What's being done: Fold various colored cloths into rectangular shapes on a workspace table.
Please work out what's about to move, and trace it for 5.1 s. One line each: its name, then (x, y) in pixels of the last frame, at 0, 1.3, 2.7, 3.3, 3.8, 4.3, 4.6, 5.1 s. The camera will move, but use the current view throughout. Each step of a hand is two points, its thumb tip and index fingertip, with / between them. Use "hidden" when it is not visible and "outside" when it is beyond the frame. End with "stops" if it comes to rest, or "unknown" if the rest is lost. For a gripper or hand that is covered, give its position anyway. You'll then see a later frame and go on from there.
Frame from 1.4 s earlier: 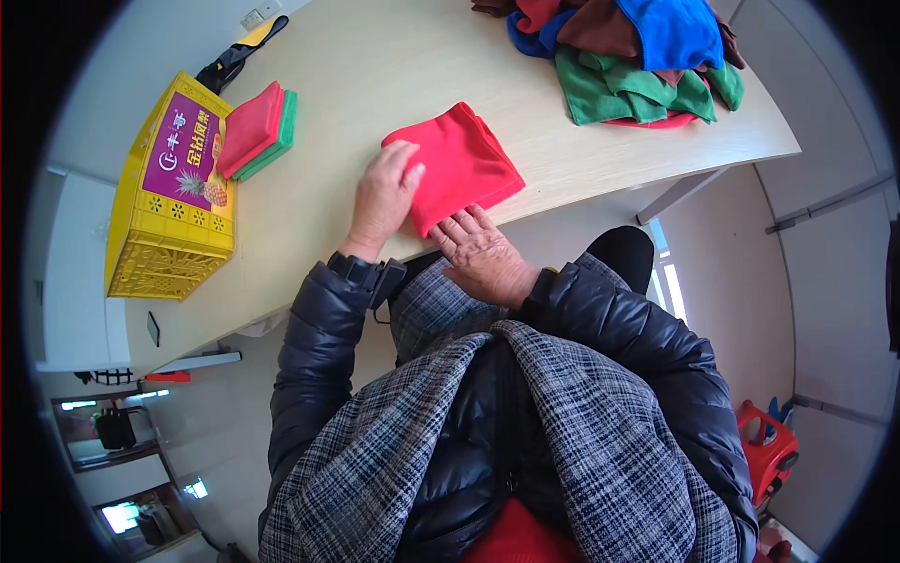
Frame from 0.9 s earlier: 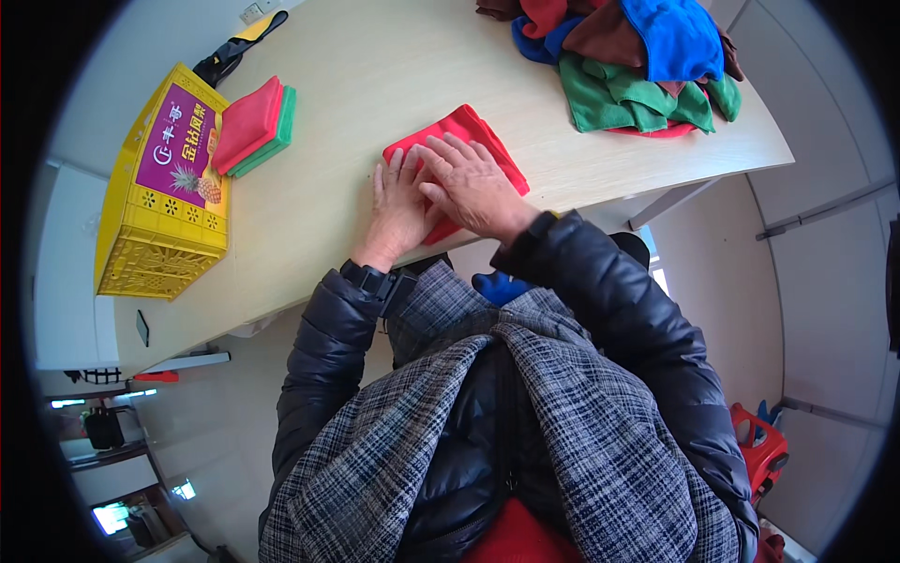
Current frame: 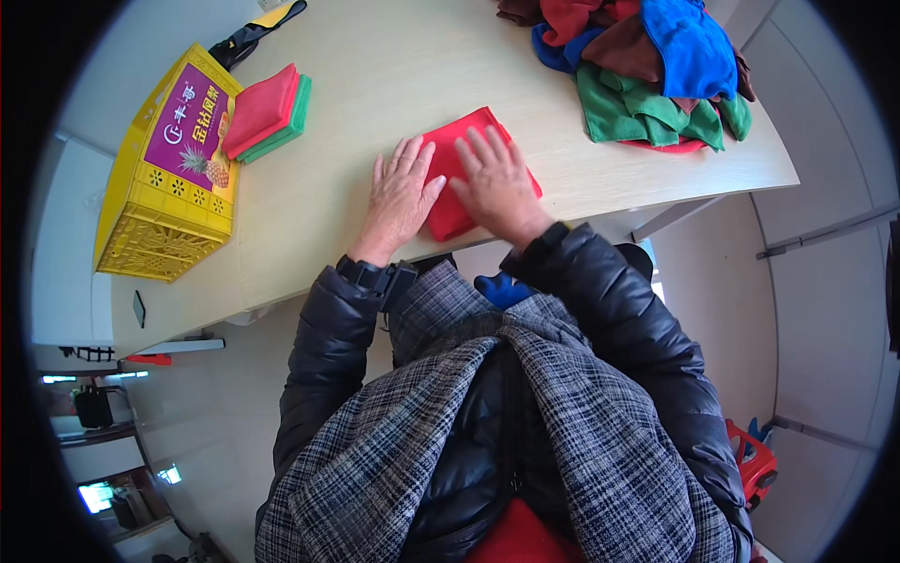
left hand: (446, 184)/(427, 145) (468, 217)/(468, 186) (443, 179)/(430, 147) (452, 165)/(442, 133) (473, 167)/(458, 132) (465, 163)/(442, 132) unknown
right hand: (457, 180)/(466, 138) (468, 168)/(471, 133) (446, 167)/(451, 128) (450, 178)/(462, 137) (479, 171)/(490, 132) (489, 163)/(506, 128) (492, 169)/(513, 134) (503, 166)/(514, 130)

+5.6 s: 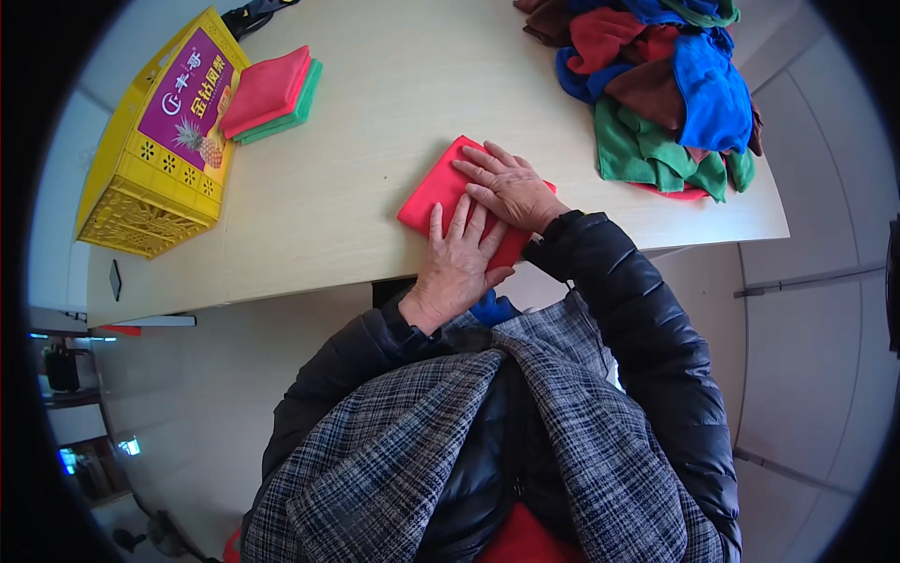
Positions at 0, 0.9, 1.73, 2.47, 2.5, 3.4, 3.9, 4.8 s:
left hand: (508, 269)/(505, 213) (440, 220)/(440, 186) (447, 238)/(429, 196) (473, 223)/(451, 179) (473, 223)/(451, 179) (471, 203)/(446, 160) unknown
right hand: (468, 191)/(458, 160) (492, 196)/(503, 155) (485, 186)/(488, 150) (468, 198)/(477, 158) (469, 197)/(479, 157) (461, 185)/(469, 148) (473, 180)/(487, 142) (467, 200)/(479, 158)

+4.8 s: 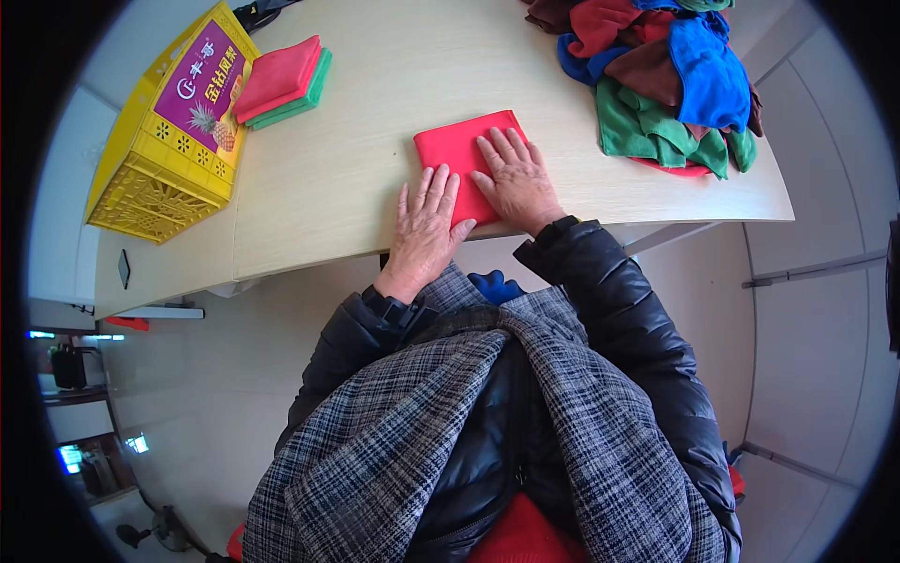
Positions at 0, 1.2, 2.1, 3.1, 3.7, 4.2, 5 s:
folded red cloth: (474, 167) (294, 127) (281, 74) (272, 67) stops
blue cloth: (710, 73) (710, 73) (710, 73) (710, 73) (710, 73) (710, 73) (683, 74)
left hand: (469, 221)/(454, 173) (250, 120)/(260, 111) (252, 87)/(260, 93) (656, 550)/(685, 483) outside/(771, 514) (462, 204)/(486, 179) (435, 216)/(446, 211)
right hand: (472, 175)/(483, 136) (524, 199)/(525, 166) (524, 203)/(527, 170) (529, 202)/(530, 173) (533, 202)/(535, 171) (637, 125)/(645, 118) (611, 92)/(611, 88)

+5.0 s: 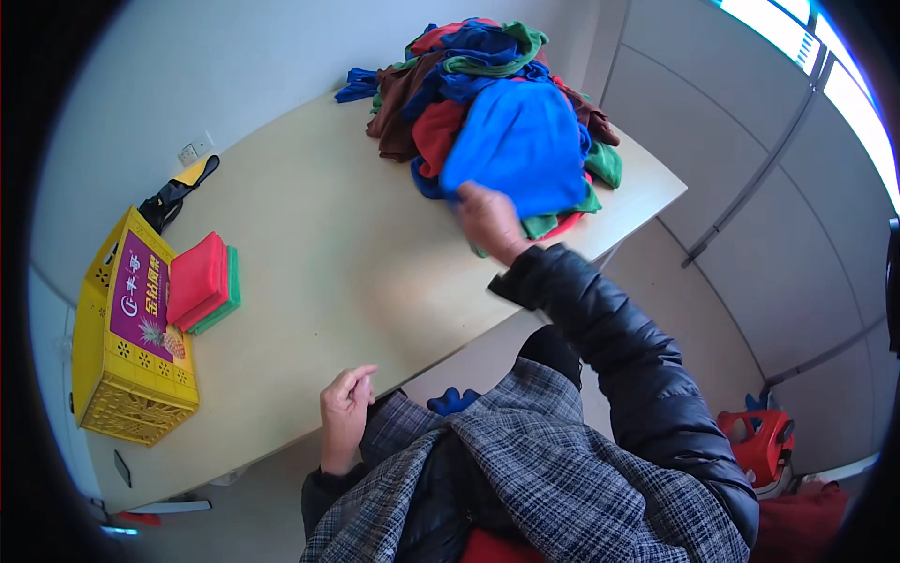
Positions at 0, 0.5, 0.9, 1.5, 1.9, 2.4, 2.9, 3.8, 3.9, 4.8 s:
blue cloth: (517, 148) (404, 303) (405, 317) (403, 305) (405, 329) (380, 297) (323, 195) (353, 305) stops
left hand: (365, 378)/(373, 369) (347, 380)/(343, 363) (345, 402)/(347, 386) (321, 323)/(319, 289) (389, 285)/(408, 242) (302, 317)/(305, 294) (198, 214)/(191, 202) (299, 377)/(293, 372) (292, 356)/(286, 351) (306, 389)/(304, 387)
right hand: (463, 204)/(461, 201) (354, 370)/(351, 372) (447, 226)/(449, 208) (414, 229)/(406, 217) (433, 226)/(411, 208) (447, 134)/(426, 114) (422, 75)/(413, 69) (472, 304)/(468, 299) (468, 291)/(464, 288) (477, 311)/(469, 307)

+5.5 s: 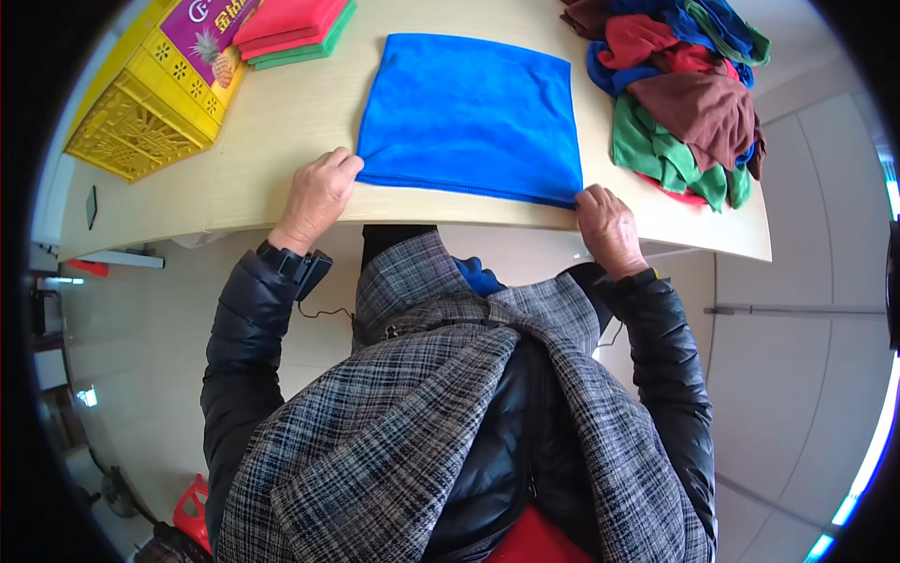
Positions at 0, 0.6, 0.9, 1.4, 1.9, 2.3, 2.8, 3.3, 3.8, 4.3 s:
blue cloth: (472, 118) (473, 117) (476, 105) (493, 68) (510, 83) outside (477, 114) (475, 129) stops
left hand: (352, 171)/(356, 166) (367, 178)/(364, 175) (380, 176)/(375, 170) (347, 39)/(335, 32) outside outside (371, 188)/(374, 181) (373, 196)/(370, 186) (443, 92)/(443, 63) (520, 111)/(526, 84)
right hand: (584, 208)/(584, 200) (584, 207)/(583, 201) (603, 175)/(601, 169) (658, 90)/(658, 77) (704, 51)/(702, 41) (713, 30)/(717, 24) (594, 201)/(593, 194) (571, 210)/(577, 199) unknown

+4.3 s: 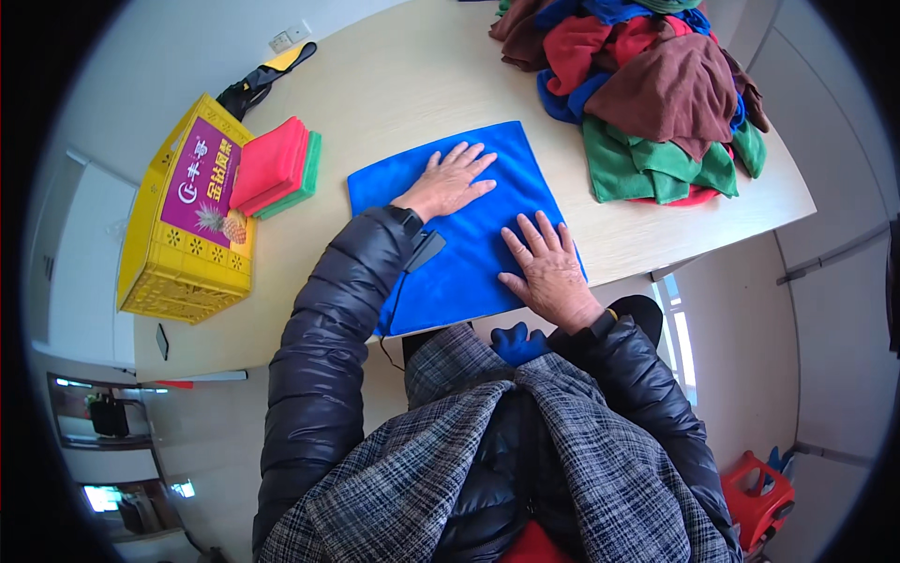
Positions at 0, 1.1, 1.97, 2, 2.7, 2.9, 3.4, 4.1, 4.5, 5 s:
left hand: (490, 187)/(489, 154) (520, 154)/(513, 129) (426, 277)/(418, 239) (428, 279)/(421, 241) (405, 238)/(392, 206) (400, 244)/(389, 211) (413, 192)/(399, 165) (447, 169)/(435, 145) (405, 175)/(389, 154) (404, 248)/(388, 210)

